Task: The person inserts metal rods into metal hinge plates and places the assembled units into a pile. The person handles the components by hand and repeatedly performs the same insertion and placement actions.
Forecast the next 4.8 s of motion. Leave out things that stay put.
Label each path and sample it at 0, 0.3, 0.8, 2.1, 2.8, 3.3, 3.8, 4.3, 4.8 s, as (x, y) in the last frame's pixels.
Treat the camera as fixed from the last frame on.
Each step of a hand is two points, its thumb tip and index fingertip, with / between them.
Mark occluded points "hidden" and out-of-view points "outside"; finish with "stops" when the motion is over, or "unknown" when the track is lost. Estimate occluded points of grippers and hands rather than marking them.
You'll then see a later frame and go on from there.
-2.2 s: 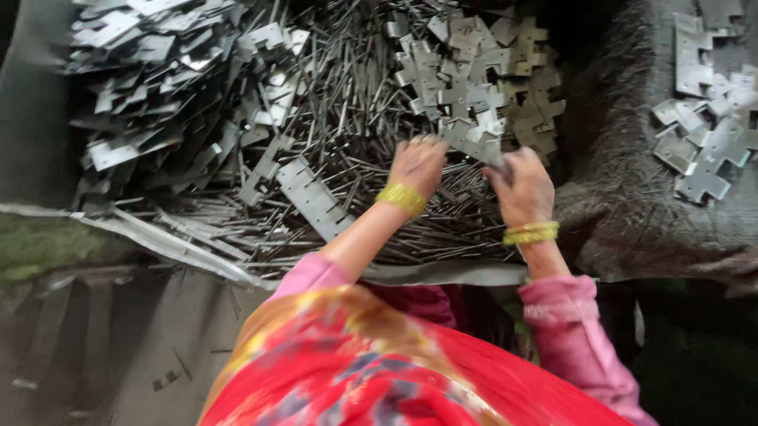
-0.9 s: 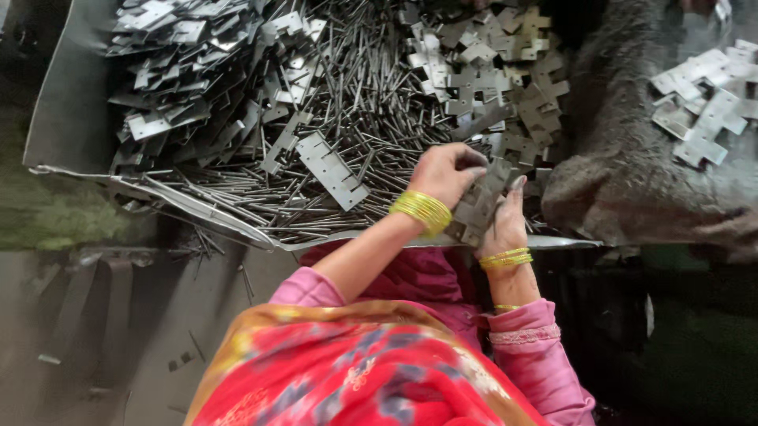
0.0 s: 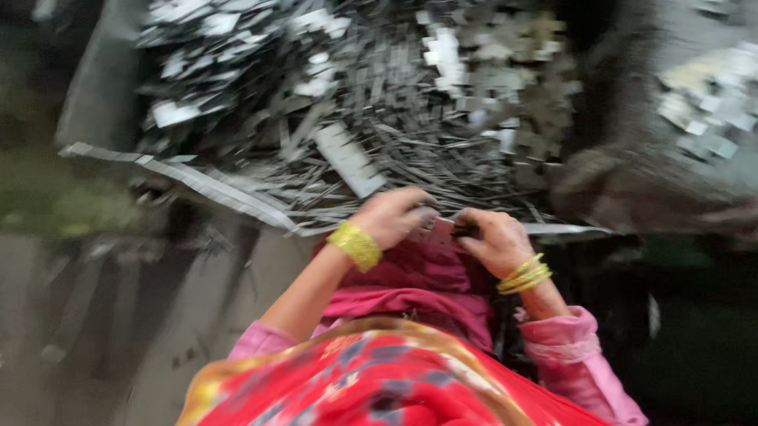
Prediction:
notched metal hinge plate: (441, 237) (588, 182) (727, 23) hidden hidden hidden hidden hidden hidden
notched metal hinge plate: (438, 232) (587, 174) (721, 17) hidden hidden hidden hidden hidden hidden
thin metal rod: (442, 221) (596, 170) hidden hidden hidden hidden hidden hidden hidden
notched metal hinge plate: (346, 162) (346, 155) (409, 178) (482, 146) (594, 180) (510, 198) (477, 198) (436, 215) (635, 85)
notched metal hinge plate: hidden hidden hidden hidden (472, 137) (443, 155) (465, 192) (433, 209) (632, 77)
thin metal rod: hidden hidden hidden hidden (573, 172) (496, 193) (472, 194) (439, 201) hidden
notched metal hinge plate: hidden hidden (347, 150) (347, 150) (347, 150) (347, 150) (347, 150) (347, 150) (350, 132)
left hand: (430, 214)/(429, 199) (376, 181)/(378, 172) (410, 189)/(404, 182) (404, 198)/(397, 195) (461, 146)/(463, 135) (432, 161)/(430, 155) (456, 180)/(442, 161) (417, 218)/(424, 201) (378, 166)/(382, 155)
right hand: (457, 243)/(455, 225) (593, 187)/(603, 174) (719, 36)/(754, 35) (473, 147)/(473, 149) (568, 173)/(565, 179) (501, 179)/(497, 169) (509, 176)/(471, 165) (459, 202)/(473, 169) (615, 117)/(642, 107)

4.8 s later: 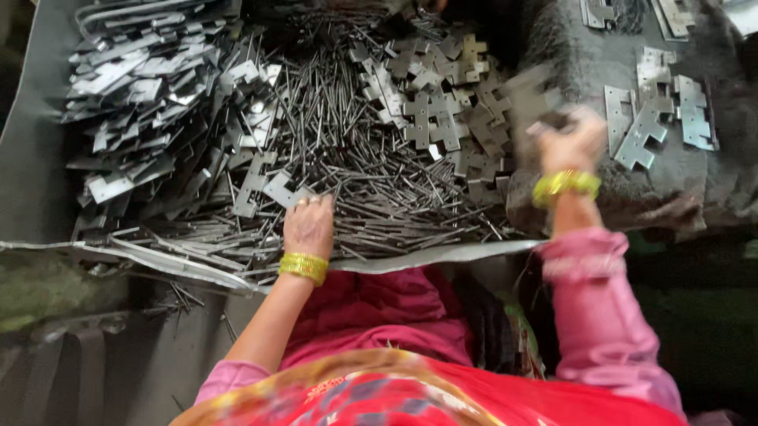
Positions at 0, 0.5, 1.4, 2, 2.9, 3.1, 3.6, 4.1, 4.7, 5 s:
notched metal hinge plate: (535, 104) (589, 59) hidden hidden hidden hidden hidden hidden hidden hidden
notched metal hinge plate: (531, 97) (597, 59) hidden hidden hidden hidden hidden hidden hidden hidden
notched metal hinge plate: (284, 193) (356, 189) (431, 151) (477, 199) (305, 278) (275, 315) (460, 173) (580, 55) stops
notched metal hinge plate: hidden (417, 124) (417, 124) (431, 125) (320, 257) (297, 293) (454, 167) (588, 53) stops
thin metal rod: hidden hidden hidden (468, 205) (339, 233) (331, 262) (470, 165) hidden hidden hidden
notched metal hinge plate: (253, 183) (253, 183) (253, 183) (253, 183) (253, 183) (253, 183) (260, 174) (309, 211) (430, 156) (427, 164)
left hand: (323, 215)/(325, 204) (376, 213)/(362, 206) (373, 199)/(368, 195) (419, 140)/(417, 139) (348, 268)/(354, 263) (317, 286)/(320, 276) (267, 184)/(254, 181) (296, 206)/(292, 193) (354, 230)/(339, 216) (371, 199)/(367, 193)
right hand: (529, 132)/(550, 119) (500, 110)/(520, 86) (441, 152)/(445, 151) (474, 193)/(469, 182) (356, 226)/(354, 210) (346, 263)/(338, 245) (473, 181)/(478, 174) (593, 60)/(630, 52) (422, 167)/(419, 162) (438, 175)/(440, 174)

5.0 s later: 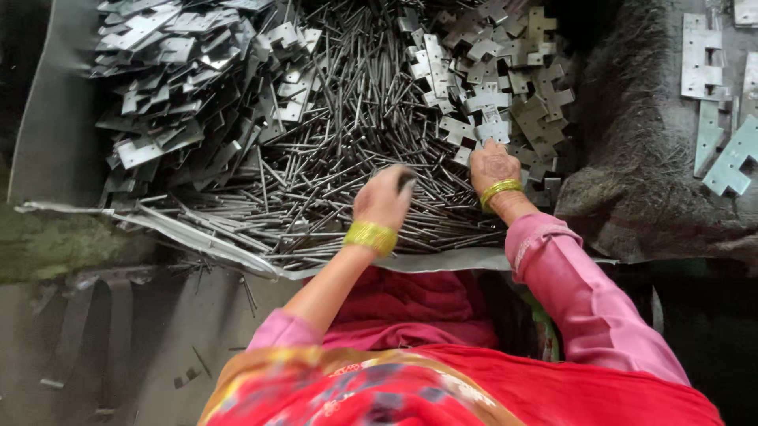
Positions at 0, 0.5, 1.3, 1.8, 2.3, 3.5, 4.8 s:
notched metal hinge plate: (471, 151) (522, 204) (406, 227) (556, 117) (695, 84) (709, 81) hidden
notched metal hinge plate: hidden (460, 126) (395, 220) (555, 107) (706, 73) (716, 81) hidden
thin metal rod: (409, 178) (531, 180) (404, 205) hidden hidden hidden hidden
notched metal hinge plate: (296, 95) (296, 95) (296, 95) (295, 95) (306, 91) (481, 135) (429, 209)
left hand: (410, 184)/(407, 177) (455, 139)/(455, 141) (391, 226)/(390, 210) (293, 136)/(287, 106) (313, 140)/(309, 127) (421, 123)/(419, 121) (415, 209)/(407, 196)
right hand: (480, 163)/(482, 163) (526, 178)/(517, 174) (426, 206)/(433, 175) (556, 141)/(564, 128) (688, 102)/(732, 93) (467, 139)/(466, 140) (457, 170)/(424, 172)

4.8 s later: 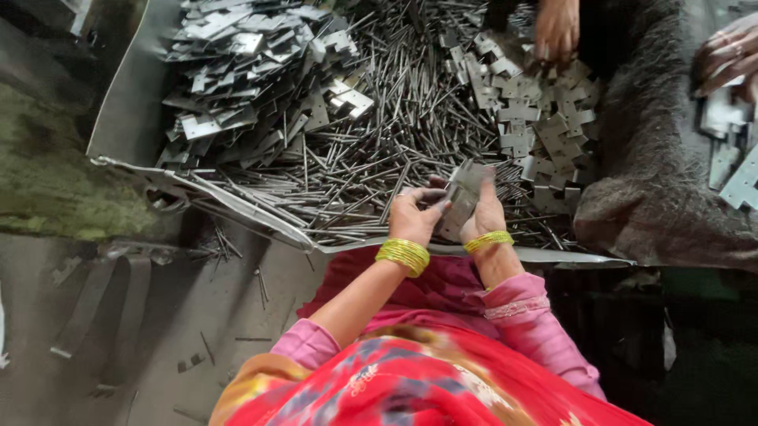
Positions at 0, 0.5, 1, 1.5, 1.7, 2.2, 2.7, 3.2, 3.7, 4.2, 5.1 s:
notched metal hinge plate: (464, 201) (461, 189) (725, 90) (736, 86) (736, 86) (736, 86) (736, 86) hidden hidden hidden hidden
notched metal hinge plate: (456, 195) (459, 182) (733, 88) (748, 86) (748, 86) (748, 86) (748, 86) hidden hidden hidden hidden
notched metal hinge plate: (349, 97) (349, 97) (374, 103) (457, 165) (503, 112) (610, 91) (546, 185) (456, 197) (464, 174) (711, 68) (734, 91)
notched metal hinge plate: hidden hidden hidden hidden hidden (525, 105) (541, 116) (444, 199) (460, 167) (718, 65) (745, 92)
thin metal rod: hidden hidden hidden hidden hidden hidden (525, 183) (435, 187) (465, 162) hidden hidden
left hand: (447, 204)/(440, 191) (438, 178)/(441, 169) (375, 117)/(371, 115) (439, 159)/(436, 142) (408, 161)/(400, 147) (503, 133)/(499, 130) (499, 132)/(501, 121) (439, 209)/(431, 197) (386, 121)/(386, 116) (367, 98)/(369, 96) (379, 106)/(375, 111)
right hand: (489, 172)/(457, 171) (478, 193)/(476, 173) (707, 111)/(757, 112) (452, 174)/(443, 161) (479, 127)/(481, 119) (573, 104)/(566, 108) (534, 172)/(526, 162) (451, 179)/(440, 171) (472, 183)/(473, 171) (699, 87)/(750, 88) (426, 194)/(451, 147)

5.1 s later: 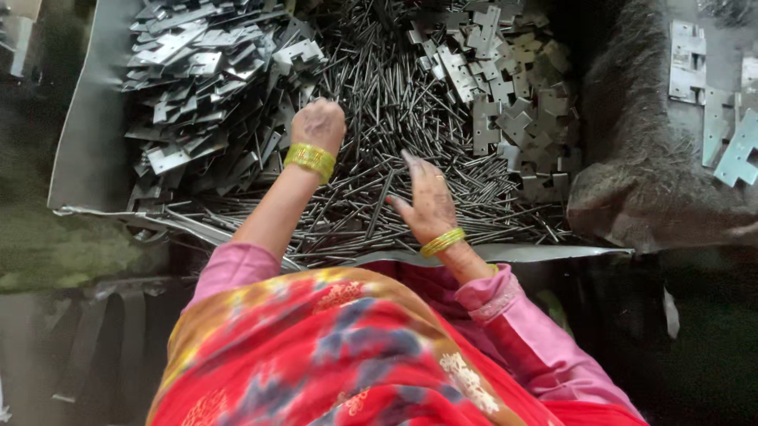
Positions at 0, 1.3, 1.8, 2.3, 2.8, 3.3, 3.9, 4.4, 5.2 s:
notched metal hinge plate: hidden (489, 157) (502, 152) (524, 177) (467, 182) (410, 224) (671, 66) (717, 59) (717, 59)
notched metal hinge plate: hidden (477, 74) (375, 211) (468, 179) (457, 180) (406, 219) (682, 58) (734, 60) (734, 60)
thin metal rod: hidden hidden hidden (512, 175) (457, 173) (410, 211) hidden hidden hidden
notched metal hinge plate: hidden hidden hidden hidden hidden hidden (278, 114) (475, 164) (516, 151)
left hand: (337, 114)/(333, 119) (475, 107)/(472, 106) (365, 213)/(363, 195) (462, 150)/(460, 135) (449, 175)/(433, 161) (403, 228)/(403, 213) (283, 139)/(278, 133) (459, 154)/(466, 151) (441, 140)/(440, 134)
right hand: (389, 201)/(407, 151) (489, 176)/(493, 175) (509, 159)/(516, 160) (525, 151)/(520, 150) (464, 168)/(453, 164) (434, 219)/(430, 199) (661, 81)/(702, 70) (480, 184)/(479, 149) (518, 158)/(517, 161)

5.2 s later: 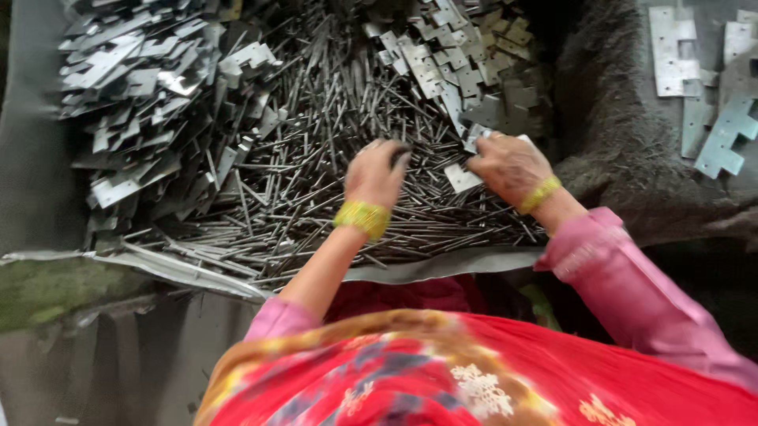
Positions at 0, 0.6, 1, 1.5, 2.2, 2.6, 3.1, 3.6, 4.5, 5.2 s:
notched metal hinge plate: (480, 169) (534, 205) (416, 233) (280, 296) (506, 196) (667, 57) (659, 89) (659, 89) (659, 89) hidden
notched metal hinge plate: hidden (496, 149) (383, 228) (272, 289) (502, 186) (684, 52) (676, 88) (676, 88) (676, 88) hidden
thin metal rod: hidden (507, 204) (414, 209) (329, 225) hidden hidden hidden hidden hidden hidden
notched metal hinge plate: (134, 179) (134, 179) (134, 179) (134, 179) (131, 178) (218, 194) (452, 228) (452, 185) (422, 254) (346, 312)
notched metal hinge plate: hidden hidden hidden hidden hidden hidden hidden hidden (395, 206) (370, 256)
thin metal rod: hidden hidden hidden hidden hidden hidden hidden hidden (421, 226) (374, 255)
left hand: (406, 158)/(404, 152) (478, 152)/(465, 145) (387, 204)/(382, 193) (332, 252)/(329, 241) (146, 180)/(149, 194) (232, 218)/(224, 217) (425, 264)/(421, 236) (371, 233)/(374, 232) (383, 206)/(380, 193) (354, 259)/(358, 248)
right hand: (486, 169)/(486, 172) (518, 185)/(509, 178) (436, 188)/(416, 183) (331, 228)/(337, 192) (517, 197)/(521, 184) (662, 70)/(717, 61) (454, 183)/(431, 176) (476, 178)/(479, 186) (448, 201)/(425, 198) (394, 276)/(388, 259)

